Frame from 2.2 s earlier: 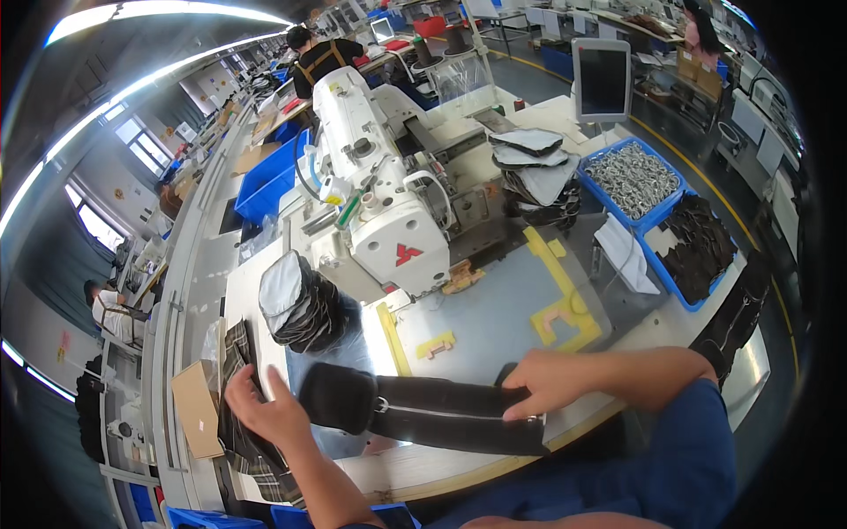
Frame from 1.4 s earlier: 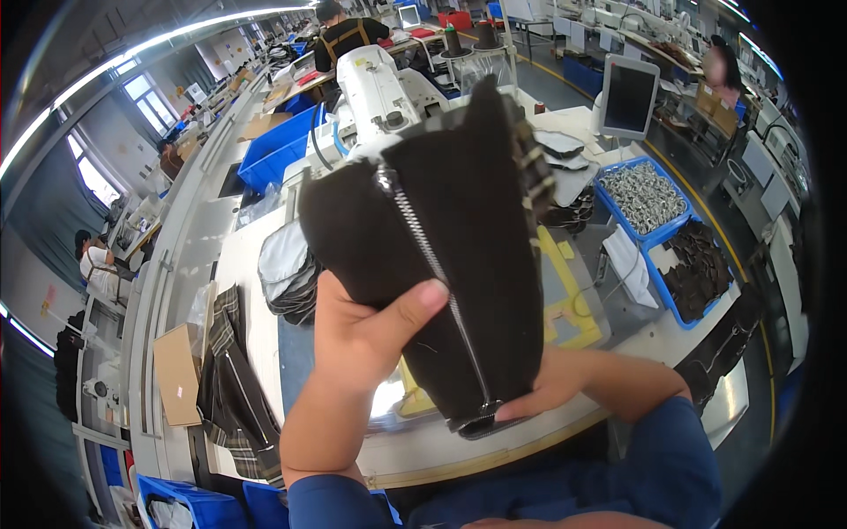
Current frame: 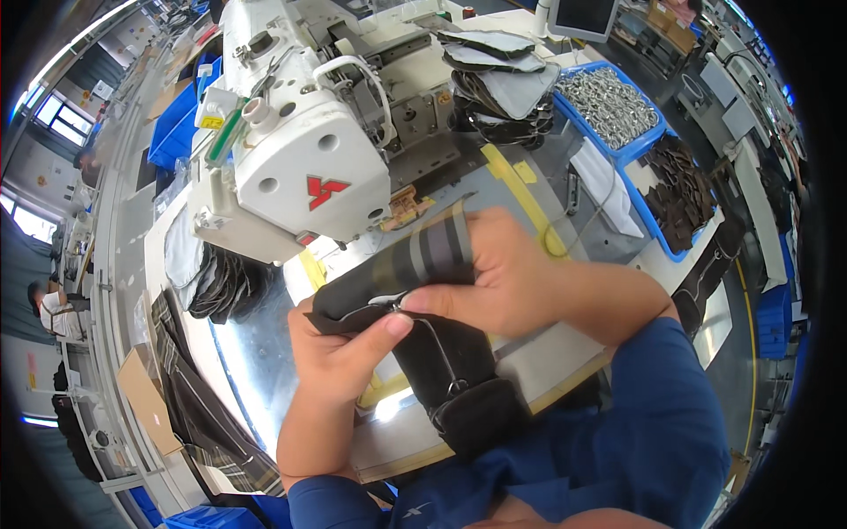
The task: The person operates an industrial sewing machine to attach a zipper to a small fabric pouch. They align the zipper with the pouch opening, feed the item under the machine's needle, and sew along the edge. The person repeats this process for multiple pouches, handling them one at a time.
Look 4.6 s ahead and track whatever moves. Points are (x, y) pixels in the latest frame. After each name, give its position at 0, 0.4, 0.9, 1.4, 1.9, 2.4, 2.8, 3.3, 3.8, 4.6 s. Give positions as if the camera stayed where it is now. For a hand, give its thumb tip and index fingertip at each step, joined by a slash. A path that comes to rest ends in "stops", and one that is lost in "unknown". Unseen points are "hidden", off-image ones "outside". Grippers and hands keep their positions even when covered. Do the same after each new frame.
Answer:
black zippered pouch panel with plaid lining: (426, 324) (434, 331) (440, 327) (428, 321) (427, 321) (416, 309) (423, 341) (405, 347) (421, 361) (414, 359)
left hand: (407, 320)/(393, 281) (422, 329)/(414, 299) (430, 341)/(425, 304) (425, 366)/(443, 367) (428, 365)/(438, 361) (418, 367)/(428, 364) (396, 367)/(410, 367) (424, 380)/(436, 396) (414, 373)/(416, 375) (390, 397)/(394, 375)
right hand: (409, 306)/(387, 274) (445, 341)/(408, 300) (449, 347)/(434, 304) (437, 344)/(405, 300) (432, 349)/(414, 303) (423, 326)/(401, 276) (449, 322)/(428, 310) (453, 349)/(456, 342) (452, 365)/(437, 347) (459, 384)/(447, 370)

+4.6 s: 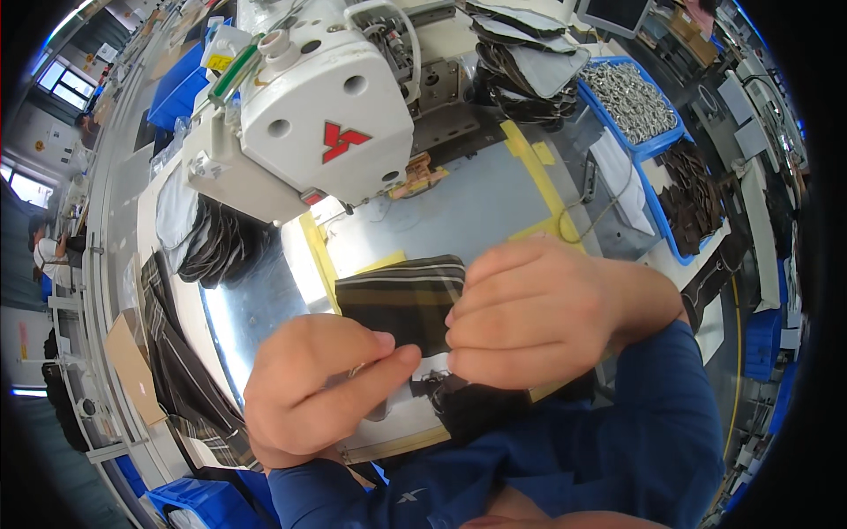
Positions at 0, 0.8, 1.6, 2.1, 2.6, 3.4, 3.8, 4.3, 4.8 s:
black zippered pouch panel with plaid lining: (426, 337) (437, 350) (446, 352) (443, 357) (453, 322) (467, 304) (471, 294) stops
left hand: (394, 378)/(404, 354) (427, 361)/(421, 345) (428, 328)/(435, 314) (437, 330)/(445, 310) (418, 240)/(411, 225) (454, 280)/(420, 209) (463, 286)/(427, 212) (459, 294)/(428, 216) (458, 299)/(427, 220)
right hand: (474, 369)/(463, 352) (472, 360)/(462, 351) (467, 337)/(458, 318) (475, 347)/(476, 333) (438, 248)/(434, 235) (440, 207)/(451, 198) (447, 212)/(454, 182) (451, 280)/(442, 224) (453, 278)/(441, 225)

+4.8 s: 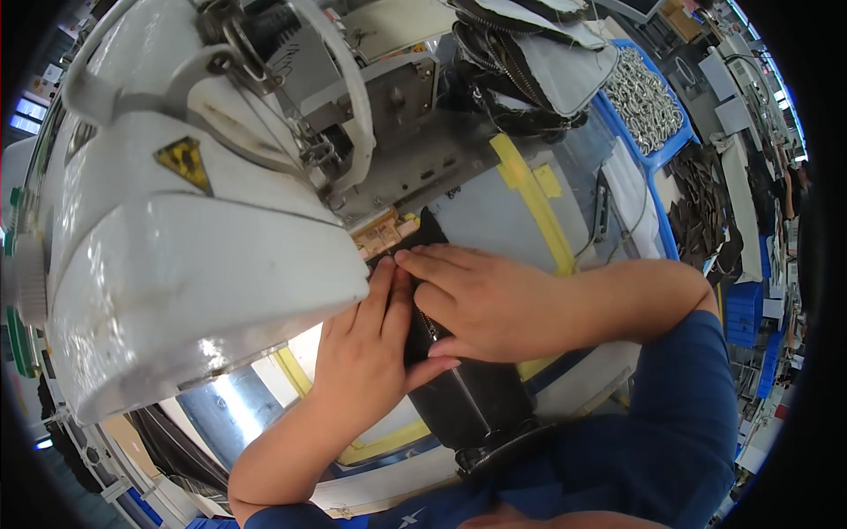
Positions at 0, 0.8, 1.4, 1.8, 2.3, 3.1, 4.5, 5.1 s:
black zippered pouch panel with plaid lining: (463, 374) (451, 367) (451, 353) (470, 365) (469, 362) (462, 367) (436, 381) (433, 377)
small dark fabric tab: hidden (662, 214) (568, 217) hidden hidden hidden hidden hidden
left hand: (446, 364)/(402, 278) (415, 345)/(387, 269) (443, 352)/(413, 283) (454, 360)/(440, 311) (452, 360)/(438, 311) (441, 350)/(407, 288) (421, 347)/(370, 293) (420, 351)/(369, 291)
right hand: (439, 350)/(420, 287) (667, 220)/(671, 209) (577, 212)/(583, 215) (419, 251)/(422, 238) (433, 282)/(416, 260) (432, 284)/(412, 266) (402, 288)/(404, 273) (418, 292)/(396, 273)

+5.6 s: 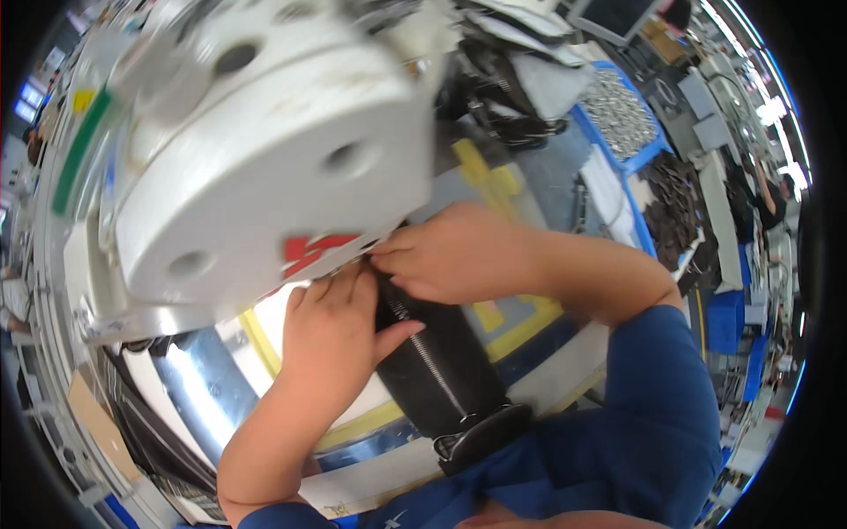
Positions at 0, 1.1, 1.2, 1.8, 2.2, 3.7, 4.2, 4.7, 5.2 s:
black zippered pouch panel with plaid lining: (429, 357) (440, 331) (447, 332) (452, 347) (455, 348) (451, 342) (448, 342) (448, 351) (426, 356)
left hand: (408, 334)/(363, 271) (425, 324)/(394, 262) (429, 323)/(400, 265) (426, 324)/(408, 272) (431, 329)/(410, 273) (431, 334)/(406, 258) (424, 330)/(396, 259) (419, 324)/(390, 257) (389, 320)/(362, 261)
right hand: (405, 282)/(391, 263) (604, 117)/(599, 103) (616, 118)/(610, 99) (411, 240)/(395, 230) (422, 255)/(415, 247) (431, 259)/(413, 240) (427, 259)/(423, 248) (421, 256)/(412, 245) (398, 269)/(395, 256)

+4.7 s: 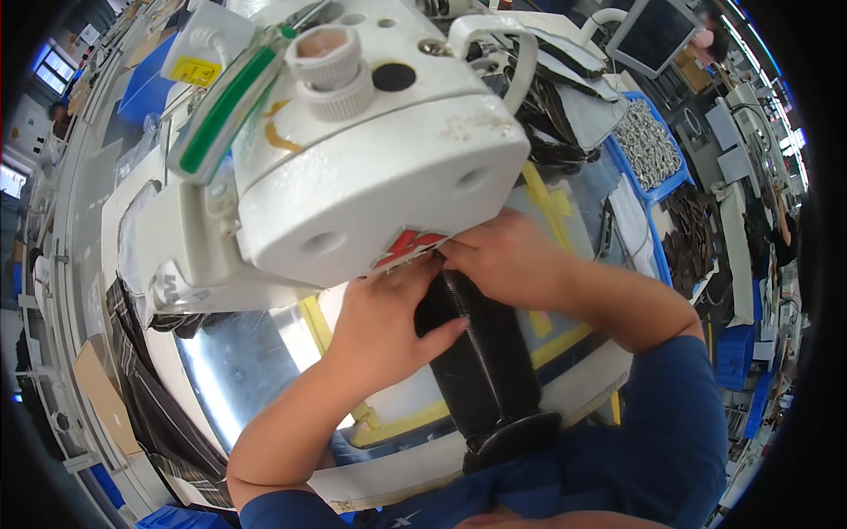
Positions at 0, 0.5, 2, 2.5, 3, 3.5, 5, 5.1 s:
black zippered pouch panel with plaid lining: (476, 357) (456, 359) (461, 367) (460, 367) (462, 368) (461, 365) (434, 390) (466, 378)
gray-lined pouch end piece: (569, 53) hidden hidden hidden hidden hidden (494, 327) (462, 358)
left hand: (453, 329)/(432, 264) (425, 322)/(406, 265) (454, 371)/(403, 268) (456, 365)/(400, 260) (456, 364)/(401, 266) (455, 359)/(402, 259) (406, 318)/(406, 278) (424, 324)/(411, 289)
right hand: (460, 265)/(452, 255) (437, 275)/(436, 264) (436, 331)/(427, 259) (437, 325)/(426, 252) (439, 325)/(424, 255) (444, 323)/(434, 280) (489, 409)/(493, 399) (460, 426)/(460, 412)

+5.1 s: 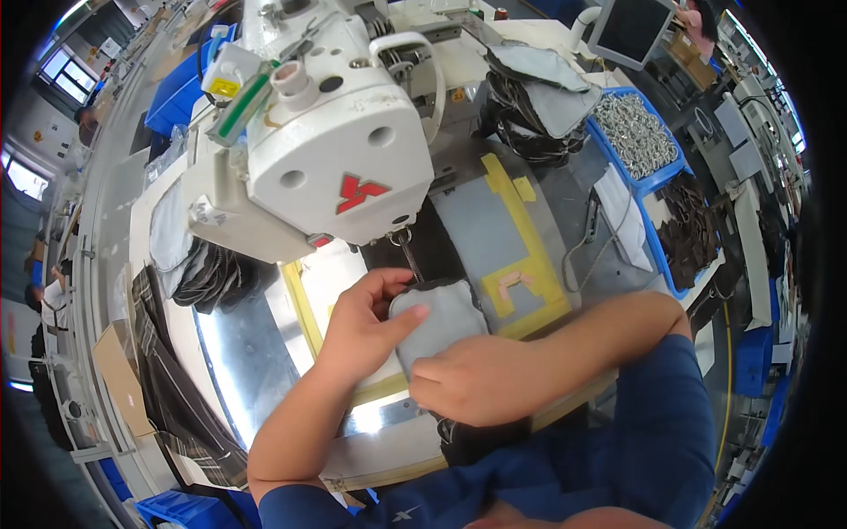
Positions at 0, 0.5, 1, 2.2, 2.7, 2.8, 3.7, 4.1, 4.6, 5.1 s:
gray-lined pouch end piece: (441, 328) (420, 344) (429, 338) (432, 349) (416, 310) (415, 305) (389, 296) (401, 295) (410, 286) (419, 286)
left hand: (411, 301)/(402, 273) (397, 307)/(389, 299) (390, 312)/(381, 302) (383, 306)/(385, 308) (372, 258)/(360, 257) (371, 253)/(360, 247) (359, 246)/(350, 231) (364, 248)/(356, 234) (362, 249)/(357, 236) (365, 254)/(360, 239)
right hand: (442, 397)/(441, 382) (432, 308)/(432, 296) (431, 302)/(426, 291) (428, 293)/(430, 288) (406, 240)/(423, 237) (406, 233)/(423, 230) (400, 227)/(411, 223) (409, 223)/(415, 223) (415, 221)/(425, 218) (415, 218)/(423, 213)

